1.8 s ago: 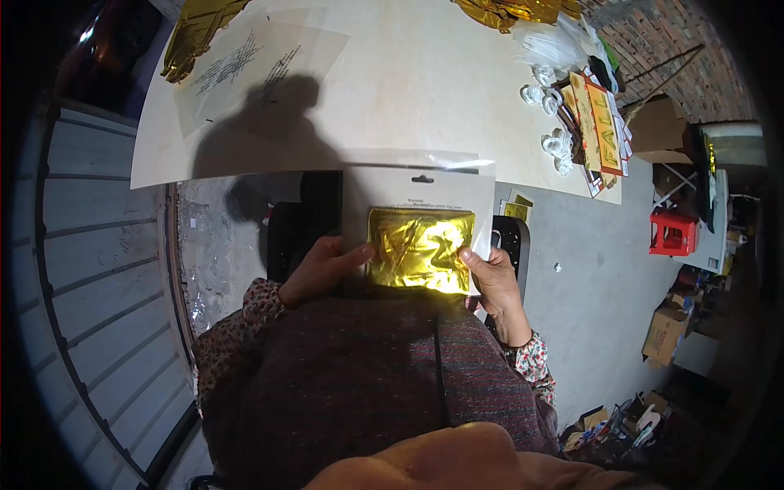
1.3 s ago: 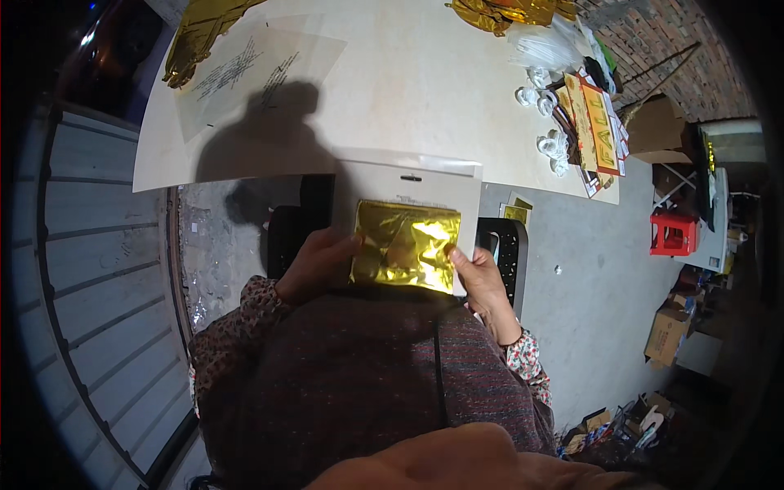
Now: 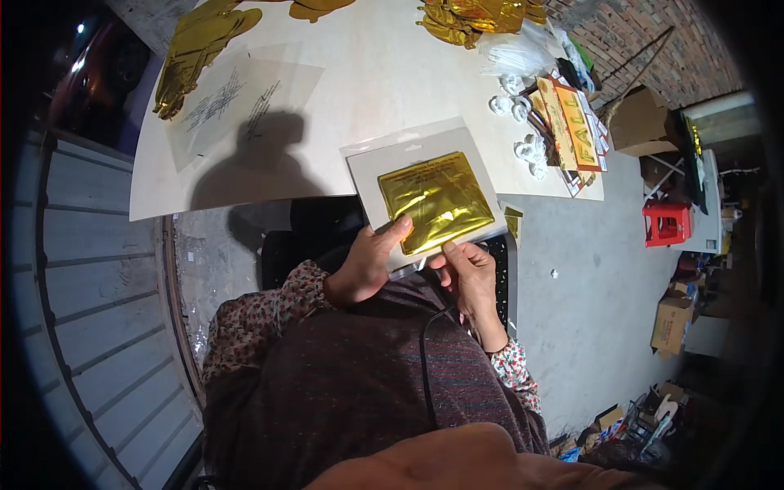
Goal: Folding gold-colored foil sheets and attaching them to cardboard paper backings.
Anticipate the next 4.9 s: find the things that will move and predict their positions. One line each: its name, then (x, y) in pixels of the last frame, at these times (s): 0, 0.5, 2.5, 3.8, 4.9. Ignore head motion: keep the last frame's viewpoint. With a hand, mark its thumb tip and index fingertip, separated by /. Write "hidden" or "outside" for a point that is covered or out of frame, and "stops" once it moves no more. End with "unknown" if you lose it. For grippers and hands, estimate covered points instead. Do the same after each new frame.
clear bag with gold foil and cardboard backing: (426, 196) (424, 205) (431, 220) (418, 209) (425, 163)
left hand: (407, 221)/(424, 218) (388, 201)/(410, 197) (365, 195)/(375, 212) (382, 236)/(388, 225) (394, 219)/(411, 216)
right hand: (449, 241)/(439, 252) (453, 248)/(447, 265) (483, 235)/(474, 242) (466, 227)/(461, 236) (431, 212)/(419, 218)

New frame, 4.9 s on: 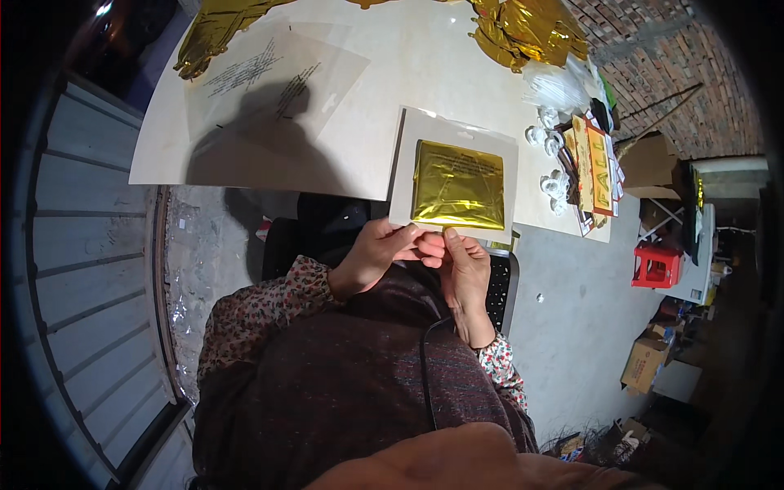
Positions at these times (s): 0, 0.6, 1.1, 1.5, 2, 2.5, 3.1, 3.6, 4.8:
clear bag with gold foil and cardboard backing: (457, 178) (437, 165) (421, 156) (429, 160) (431, 171) (433, 160) (443, 162) (443, 158) (447, 157)
left hand: (418, 230)/(434, 229) (389, 206)/(402, 215) (382, 202)/(388, 227) (381, 202)/(381, 229) (378, 206)/(378, 231) (384, 204)/(390, 228) (395, 213)/(401, 233) (394, 215)/(403, 235) (393, 141)/(403, 133)
right hand: (455, 229)/(441, 233) (487, 231)/(503, 203) (483, 211)/(491, 197) (497, 201)/(501, 195) (439, 109)/(446, 115) (437, 216)/(440, 204) (397, 249)/(412, 200) (404, 238)/(425, 186) (502, 167)/(508, 155)

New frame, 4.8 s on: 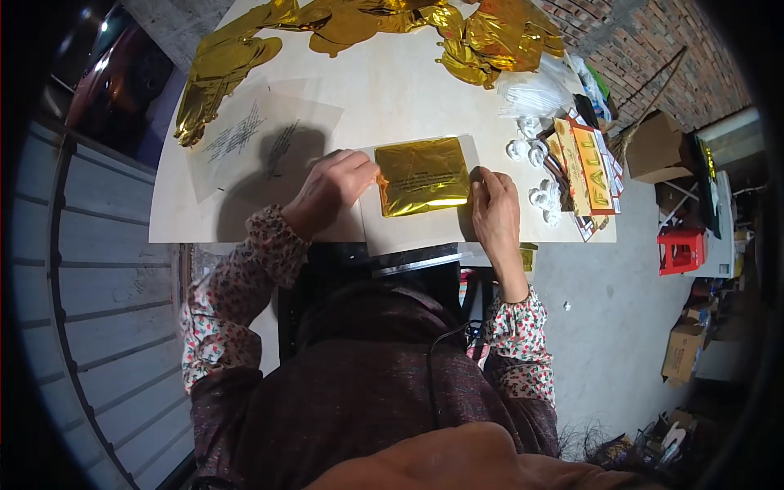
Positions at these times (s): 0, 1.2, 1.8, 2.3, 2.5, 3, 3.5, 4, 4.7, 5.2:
clear bag with gold foil and cardboard backing: (420, 186) (443, 196) (447, 195) (453, 190) (449, 185) (443, 177) (436, 182) (423, 192) (418, 192) (416, 193)
left hand: (366, 182)/(374, 173) (384, 191)/(392, 177) (442, 246)/(444, 190) (424, 218)/(442, 174) (418, 212)/(435, 173) (410, 190)/(414, 185) (402, 172)/(401, 174) (413, 272)/(428, 217) (357, 210)/(362, 185) (357, 216)/(366, 203)
right hand: (477, 182)/(482, 170) (460, 238)/(469, 208) (446, 251)/(440, 247) (443, 247)/(437, 239) (439, 242)/(434, 240) (437, 235)/(433, 236) (441, 217)/(440, 194) (519, 196)/(520, 185) (530, 129)/(523, 119) (526, 125)/(520, 116)

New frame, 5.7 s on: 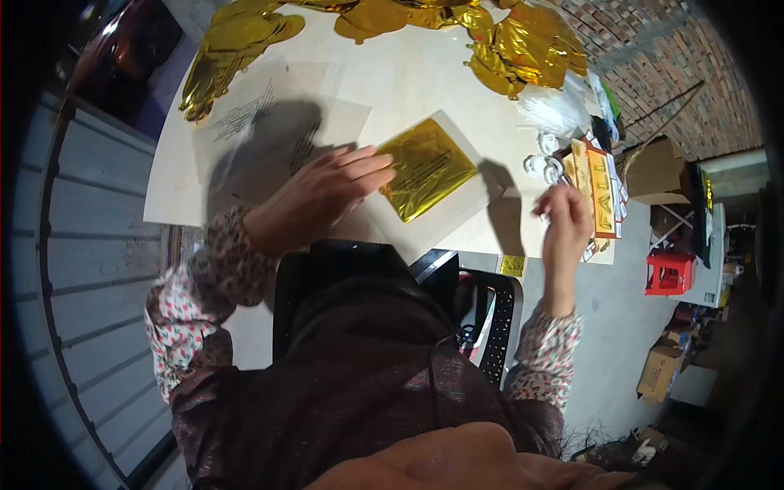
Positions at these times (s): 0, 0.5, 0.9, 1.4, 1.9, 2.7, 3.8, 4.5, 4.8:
thin translucent plastic straw: (543, 217) (409, 243) (415, 235) (442, 245) (416, 243) (479, 233) (412, 241) (412, 237) (409, 232)
left hand: (360, 193)/(390, 177) (394, 166)/(430, 157) (406, 171)/(427, 156) (404, 173)/(425, 158) unknown
right hand: (558, 190)/(549, 189) (430, 261)/(431, 251) (433, 259)/(430, 245) (459, 270)/(460, 261) (437, 263)/(437, 254) (496, 260)/(497, 252) (434, 263)/(438, 255) (435, 251)/(446, 249) (430, 248)/(442, 249)

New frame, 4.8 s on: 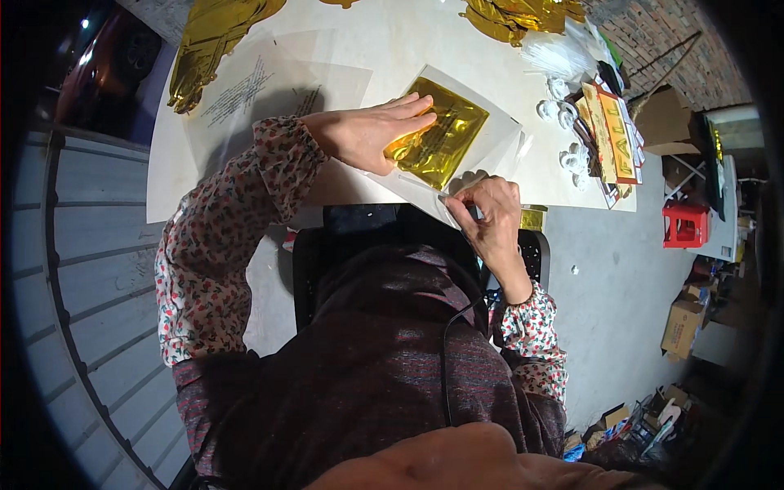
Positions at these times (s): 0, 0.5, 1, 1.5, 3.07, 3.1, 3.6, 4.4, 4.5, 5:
thin translucent plastic straw: (426, 187) (429, 187) (432, 194) (446, 204) (440, 191) (440, 190) (445, 192) hidden hidden hidden
right hand: (450, 202)/(463, 202) (447, 199)/(458, 200) (447, 206)/(457, 205) (463, 218)/(474, 220) (455, 198)/(460, 190) (454, 197)/(459, 190) (459, 200)/(462, 193) (450, 195)/(454, 189) stops

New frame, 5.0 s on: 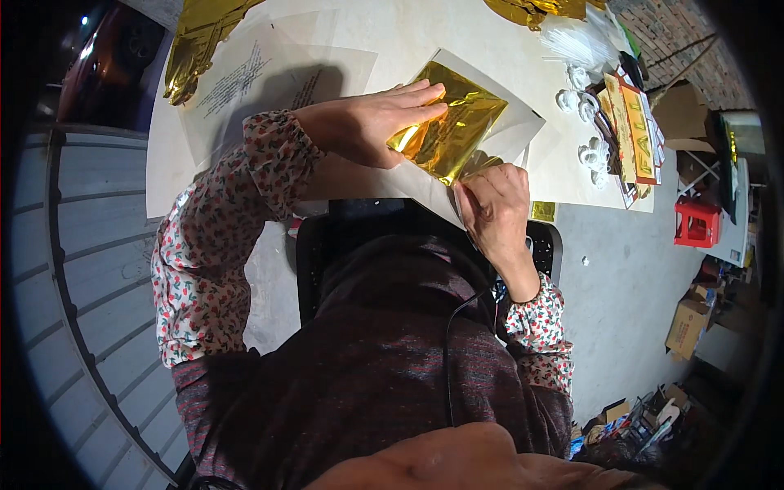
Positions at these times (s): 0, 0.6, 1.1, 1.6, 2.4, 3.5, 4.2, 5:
clear bag with gold foil and cardboard backing: (456, 135) (458, 133) (447, 144) (453, 145) (457, 142) (456, 143) (455, 152) (445, 147)
thin translucent plastic straw: hidden hidden (513, 129) (510, 126) (513, 115) (499, 107) hidden hidden
left hand: (394, 147)/(443, 105) (409, 162)/(446, 105) (404, 158)/(463, 108) (431, 154)/(473, 155) (418, 164)/(467, 145) (411, 152)/(458, 102) (412, 171)/(456, 96) (394, 155)/(451, 80)
right hand: (459, 186)/(465, 183) (466, 187)/(474, 183) (528, 150)/(535, 150) (530, 147)/(534, 142) (544, 164)/(527, 144) (542, 142)/(531, 131) (453, 183)/(478, 119) (438, 163)/(472, 99)

